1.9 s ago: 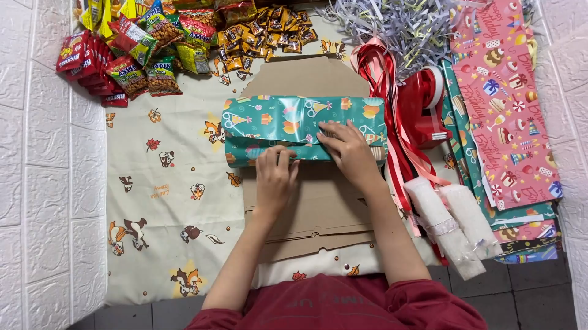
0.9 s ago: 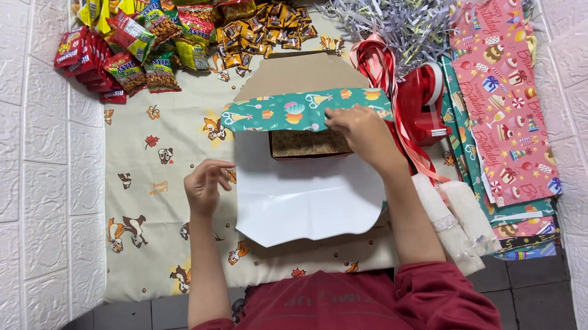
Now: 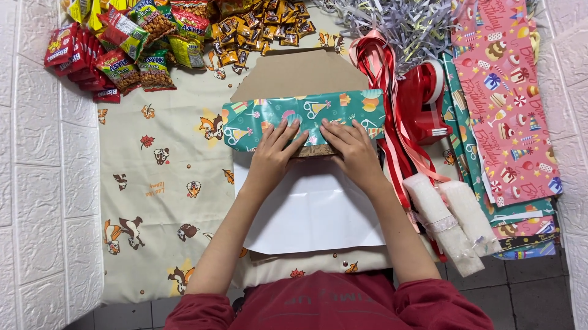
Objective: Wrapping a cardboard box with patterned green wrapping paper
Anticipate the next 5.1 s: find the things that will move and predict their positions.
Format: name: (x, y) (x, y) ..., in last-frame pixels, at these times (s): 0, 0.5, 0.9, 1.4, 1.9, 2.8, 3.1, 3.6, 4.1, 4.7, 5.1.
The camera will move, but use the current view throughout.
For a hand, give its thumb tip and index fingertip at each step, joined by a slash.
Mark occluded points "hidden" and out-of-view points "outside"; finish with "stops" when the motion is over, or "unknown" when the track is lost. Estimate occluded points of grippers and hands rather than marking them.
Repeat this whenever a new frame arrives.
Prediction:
green patterned wrapping paper: (307, 165) (307, 166) (307, 165) (306, 168) (302, 132) (301, 138) (303, 139) (320, 132) stops
left hand: (306, 156)/(309, 133) (304, 151)/(308, 133) (301, 159)/(308, 133) (310, 152)/(305, 131) (293, 75)/(294, 100) (269, 133)/(272, 108) (281, 165)/(269, 148) (294, 162)/(291, 146) (301, 162)/(310, 148) (229, 125)/(223, 116) (250, 143)/(241, 138)
right hand: (332, 159)/(320, 129) (311, 121)/(310, 97) (311, 197)/(306, 157) (359, 224)/(353, 221) (336, 103)/(330, 95) (345, 93)/(344, 72) (319, 159)/(313, 145) (332, 179)/(313, 166) (335, 175)/(321, 168) (321, 168)/(306, 161) (329, 165)/(312, 159)

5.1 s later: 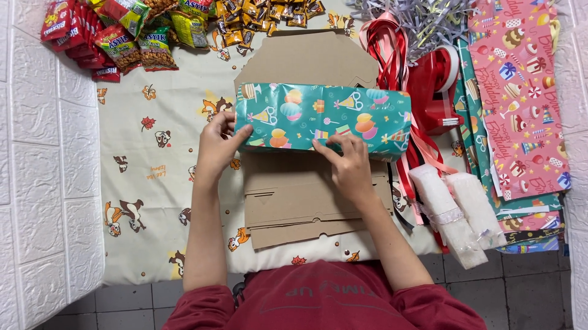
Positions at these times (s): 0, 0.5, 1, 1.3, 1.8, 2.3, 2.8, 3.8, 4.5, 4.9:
green patterned wrapping paper: (322, 119) (324, 108) (327, 110) (329, 109) (330, 111) (330, 107) (330, 107) stops
left hand: (253, 126)/(244, 121) (262, 157)/(250, 137) (299, 146)/(309, 139) (315, 153)/(322, 146) (309, 157)/(322, 146) (306, 210)/(304, 168) (301, 178)/(303, 178) (302, 177)/(304, 179) (303, 178)/(304, 180) (303, 179)/(298, 181)
right hand: (333, 151)/(316, 145) (349, 136)/(335, 131) (359, 126)/(342, 132) (346, 156)/(331, 145) (304, 169)/(307, 165) (305, 165)/(308, 165) (309, 165)/(311, 165) (310, 160)/(313, 162) (329, 142)/(328, 145) (440, 174)/(442, 175)

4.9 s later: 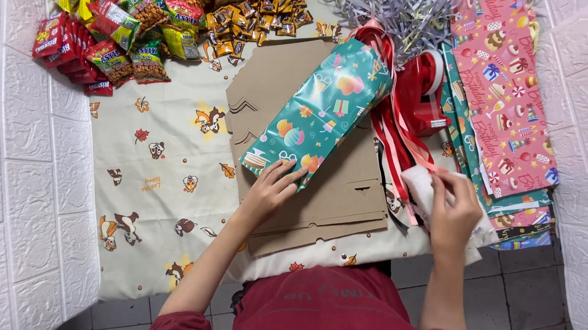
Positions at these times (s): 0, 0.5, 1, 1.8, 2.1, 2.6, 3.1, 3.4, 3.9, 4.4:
green patterned wrapping paper: (318, 114) (317, 115) (316, 119) (314, 132) (313, 134) (312, 133) stops
left hand: (298, 184)/(294, 187) (289, 181)/(286, 190) (273, 182)/(271, 192) (254, 182)/(253, 167) (320, 181)/(325, 145) (313, 159)/(322, 149) (316, 161)/(323, 145) (313, 161)/(320, 149) (288, 171)/(296, 147) (244, 177)/(208, 148)
right hand: (432, 175)/(435, 176) (450, 217)/(446, 208) (451, 216)/(462, 199) (336, 160)/(322, 156) (337, 162)/(325, 158) (311, 131)/(305, 112) (371, 106)/(378, 85) (314, 149)/(311, 129) (331, 161)/(328, 138) (329, 155)/(326, 135)

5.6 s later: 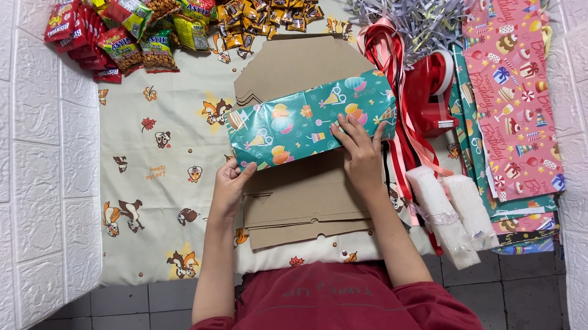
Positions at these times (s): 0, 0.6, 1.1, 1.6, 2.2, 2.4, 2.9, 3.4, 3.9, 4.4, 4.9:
green patterned wrapping paper: (311, 121) (312, 121) (308, 120) (301, 121) (299, 120) (300, 120) (299, 119) (303, 118) (308, 132) (304, 128) (307, 125)
left hand: (258, 161)/(254, 156) (243, 163)/(240, 155) (301, 152)/(307, 144) (289, 158)/(299, 142) (293, 160)/(299, 141) (293, 161)/(299, 142) (291, 161)/(298, 142) (284, 163)/(297, 142) (323, 188)/(327, 169) (269, 164)/(271, 142) (303, 170)/(304, 147)
right hand: (344, 140)/(329, 125) (338, 141)/(326, 131) (358, 141)/(358, 125) (349, 143)/(343, 132) (348, 142)/(342, 131) (348, 142)/(342, 132) (351, 145)/(346, 131) (319, 157)/(307, 145) (351, 129)/(336, 126) (344, 170)/(342, 149) (333, 163)/(346, 147)

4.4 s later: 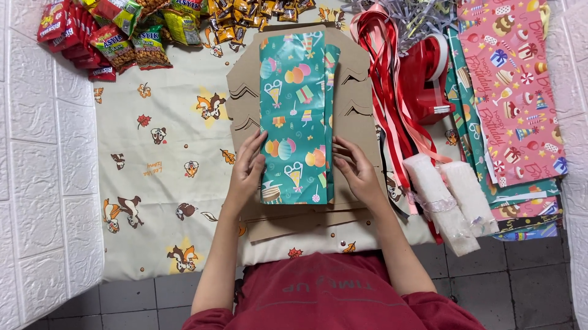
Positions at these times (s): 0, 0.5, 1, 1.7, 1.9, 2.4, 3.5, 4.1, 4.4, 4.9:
green patterned wrapping paper: (297, 117) (300, 114) (301, 116) (299, 118) (298, 115) (308, 117) (317, 112) (313, 94) (303, 94) (305, 99)
small red and brown cardboard box: hidden hidden hidden hidden hidden (322, 144) (329, 130) (322, 127) hidden hidden
left hand: (263, 155)/(265, 133) (297, 160)/(298, 136) (312, 181)/(308, 158) (305, 178)/(307, 168) (303, 164)/(309, 155) (294, 129)/(310, 126) (302, 118)/(302, 136) (298, 123)/(304, 132) (308, 146)/(314, 141) (315, 174)/(326, 157)
right hand: (339, 159)/(337, 138) (328, 152)/(341, 135) (334, 202)/(332, 194) (331, 216)/(325, 229) (337, 216)/(325, 228) (376, 227)/(355, 215) (324, 166)/(314, 154) (315, 154)/(316, 166) (324, 211)/(318, 203) (344, 135)/(346, 118)

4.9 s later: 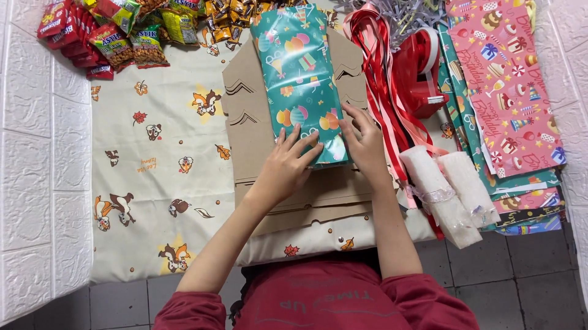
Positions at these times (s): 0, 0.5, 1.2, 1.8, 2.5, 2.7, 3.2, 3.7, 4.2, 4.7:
green patterned wrapping paper: (300, 87) (297, 90) (293, 92) (262, 98) (283, 98) (302, 103) stops
left hand: (311, 165)/(323, 147) (268, 103)/(259, 88) (271, 106)/(258, 66) (270, 130)/(278, 109) (283, 130)/(296, 120) (301, 134)/(312, 129) (273, 142)/(278, 139) (269, 144)/(266, 141) (271, 146)/(266, 148) (271, 147)/(267, 150)
right hand: (339, 121)/(341, 105) (339, 92)/(339, 79) (314, 111)/(313, 91) (325, 102)/(334, 81) (369, 98)/(362, 79) (316, 131)/(306, 120) (318, 125)/(311, 124) (317, 129)/(304, 126) (316, 130)/(303, 127) (299, 136)/(296, 135)

